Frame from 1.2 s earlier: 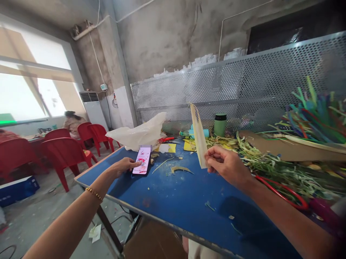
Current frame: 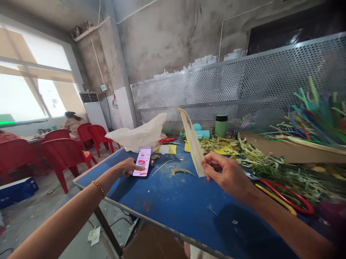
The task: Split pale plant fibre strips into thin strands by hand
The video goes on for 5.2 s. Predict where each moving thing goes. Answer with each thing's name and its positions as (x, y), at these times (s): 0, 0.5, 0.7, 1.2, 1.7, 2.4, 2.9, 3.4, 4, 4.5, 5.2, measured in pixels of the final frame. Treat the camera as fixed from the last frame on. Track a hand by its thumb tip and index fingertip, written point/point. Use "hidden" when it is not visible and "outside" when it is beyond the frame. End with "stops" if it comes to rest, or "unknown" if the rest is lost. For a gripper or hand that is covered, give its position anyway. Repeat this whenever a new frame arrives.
pale corn husk: (192, 144) (192, 144) (192, 144) (200, 136) (208, 131) (219, 139) (216, 138) (220, 139) (217, 139) (215, 139) (212, 138)
left hand: (149, 168)/(140, 168) (148, 169)/(141, 168) (146, 167)/(142, 168) (209, 161)/(200, 159) (212, 153)/(212, 156) (210, 159)/(211, 162) (210, 161)/(211, 163) (209, 161)/(210, 162) (209, 161)/(211, 162) (210, 162)/(211, 163) (210, 161)/(209, 165)
right hand: (202, 164)/(205, 169) (202, 164)/(205, 169) (202, 163)/(205, 168) (210, 158)/(211, 159) (215, 152)/(216, 153) (211, 159)/(216, 166) (216, 164)/(217, 168) (216, 164)/(215, 169) stops

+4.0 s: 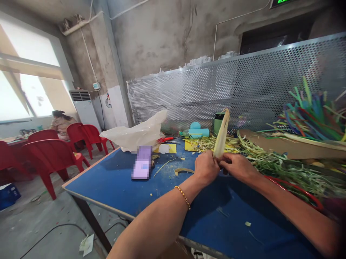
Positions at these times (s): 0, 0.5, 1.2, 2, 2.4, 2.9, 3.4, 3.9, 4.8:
pale corn husk: (222, 136) (220, 137) (216, 136) (216, 137) (216, 138) (219, 138) (218, 141) (218, 160) (214, 165)
left hand: (214, 160)/(215, 160) (214, 160)/(216, 161) (215, 159)/(214, 163) (218, 163)/(220, 165) (219, 164)/(219, 166) (218, 164)/(218, 163) (220, 165)/(218, 166) (221, 157)/(215, 162) (216, 150)/(210, 154)
right hand: (220, 161)/(222, 167) (219, 161)/(223, 167) (218, 163)/(221, 167) (222, 164)/(219, 165) (223, 165)/(220, 166) (223, 166)/(221, 166) (225, 153)/(225, 156) (227, 149)/(225, 152) (220, 163)/(219, 163)

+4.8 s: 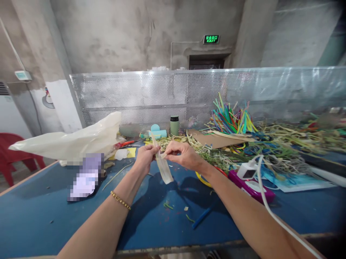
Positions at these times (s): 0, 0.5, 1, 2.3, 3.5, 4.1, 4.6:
pale corn husk: (162, 160) (141, 152) (162, 161) (168, 155) (167, 155) (167, 156) (167, 158)
wide pale husk strip: hidden (199, 200) (189, 173) (192, 177) stops
left hand: (163, 146)/(160, 151) (142, 141)/(140, 144) (166, 147)/(162, 150) (169, 154)/(166, 158) stops
right hand: (165, 157)/(164, 158) (203, 187)/(200, 189) (179, 156)/(178, 159) (168, 155)/(170, 157) stops

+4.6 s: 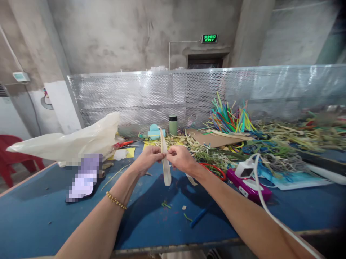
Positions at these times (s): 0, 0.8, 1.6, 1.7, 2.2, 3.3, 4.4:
pale corn husk: (165, 158) (166, 154) (171, 145) (167, 144) (163, 151) (157, 151) (165, 149)
left hand: (167, 156)/(164, 159) (169, 152)/(166, 156) (173, 154)/(173, 158) (171, 151)/(172, 155) (164, 147)/(163, 150) (161, 147)/(161, 148) (166, 156)/(164, 158)
right hand: (168, 156)/(169, 159) (169, 153)/(168, 155) (172, 148)/(172, 150) (171, 147)/(171, 149) (169, 147)/(170, 146) (173, 152)/(173, 153) (167, 155)/(167, 157)

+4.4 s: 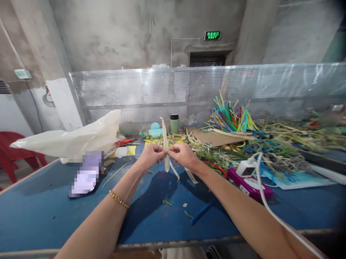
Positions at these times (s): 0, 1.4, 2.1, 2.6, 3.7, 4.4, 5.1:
pale corn husk: (166, 147) (172, 144) (162, 142) (122, 142) (168, 143) stops
thin pale husk strip: hidden hidden hidden (189, 135) (173, 168) stops
left hand: (168, 154)/(165, 157) (171, 154)/(170, 154) (158, 144)/(155, 143) (126, 136)/(123, 137) (172, 149)/(169, 151) (168, 151)/(165, 155) (168, 153)/(165, 157)
right hand: (168, 153)/(169, 156) (174, 150)/(173, 151) (171, 145)/(177, 147) (190, 142)/(193, 142) (167, 152)/(171, 156) (168, 152)/(169, 155) (169, 154)/(169, 155)

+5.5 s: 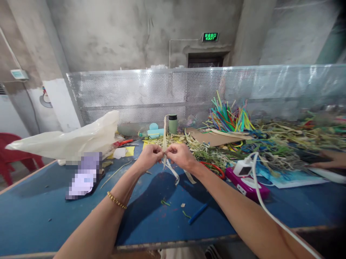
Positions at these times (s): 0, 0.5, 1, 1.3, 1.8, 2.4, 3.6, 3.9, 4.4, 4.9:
pale corn husk: (165, 142) (164, 142) (164, 139) (167, 141) (136, 135) (164, 144) (162, 149) (163, 152) (164, 151) (158, 147)
left hand: (165, 155)/(162, 158) (164, 156)/(163, 159) (166, 153)/(164, 155) (166, 148)/(163, 148) (142, 135)/(140, 135) (170, 151)/(166, 155) unknown
right hand: (166, 154)/(167, 156) (167, 155)/(168, 157) (167, 151)/(167, 152) (174, 151)/(172, 152) (179, 152)/(181, 154) (165, 154)/(167, 156) (163, 153)/(168, 159) (165, 155)/(167, 160) (166, 152)/(168, 158) (164, 148)/(168, 159)

